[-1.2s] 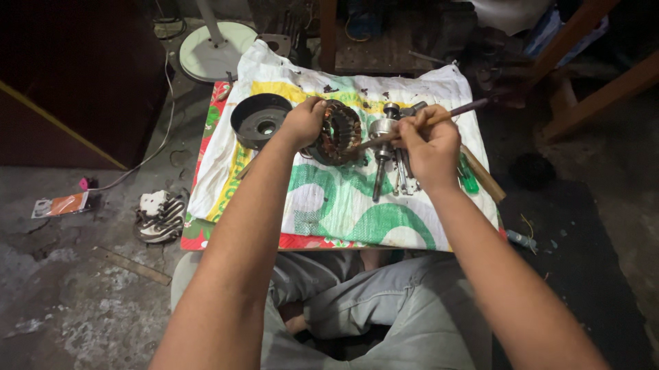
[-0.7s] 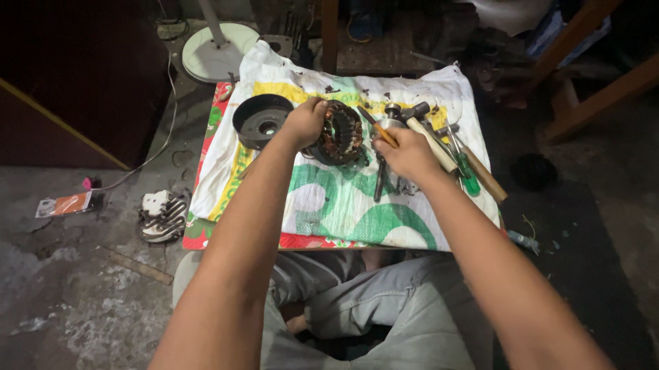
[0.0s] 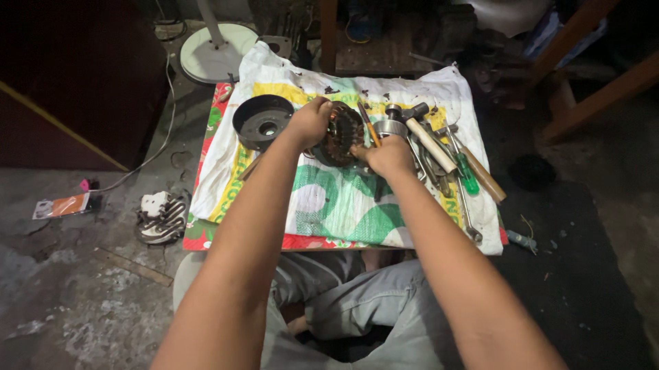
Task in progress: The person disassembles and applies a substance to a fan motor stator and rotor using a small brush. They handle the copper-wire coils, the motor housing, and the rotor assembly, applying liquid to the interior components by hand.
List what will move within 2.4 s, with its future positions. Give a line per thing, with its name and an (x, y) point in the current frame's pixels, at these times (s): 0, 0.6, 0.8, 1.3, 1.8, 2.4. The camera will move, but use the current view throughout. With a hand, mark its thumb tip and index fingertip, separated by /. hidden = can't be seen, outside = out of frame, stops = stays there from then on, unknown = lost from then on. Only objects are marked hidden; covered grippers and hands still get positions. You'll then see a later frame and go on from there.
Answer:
small long-handled paintbrush: (379, 149) (392, 175) (430, 110) (414, 141) (406, 112) (417, 140)
right hand: (353, 153)/(375, 159) (370, 124)/(364, 146) (440, 81)/(409, 111) (404, 136)/(393, 145) (401, 94)/(386, 113) (401, 139)/(405, 134)

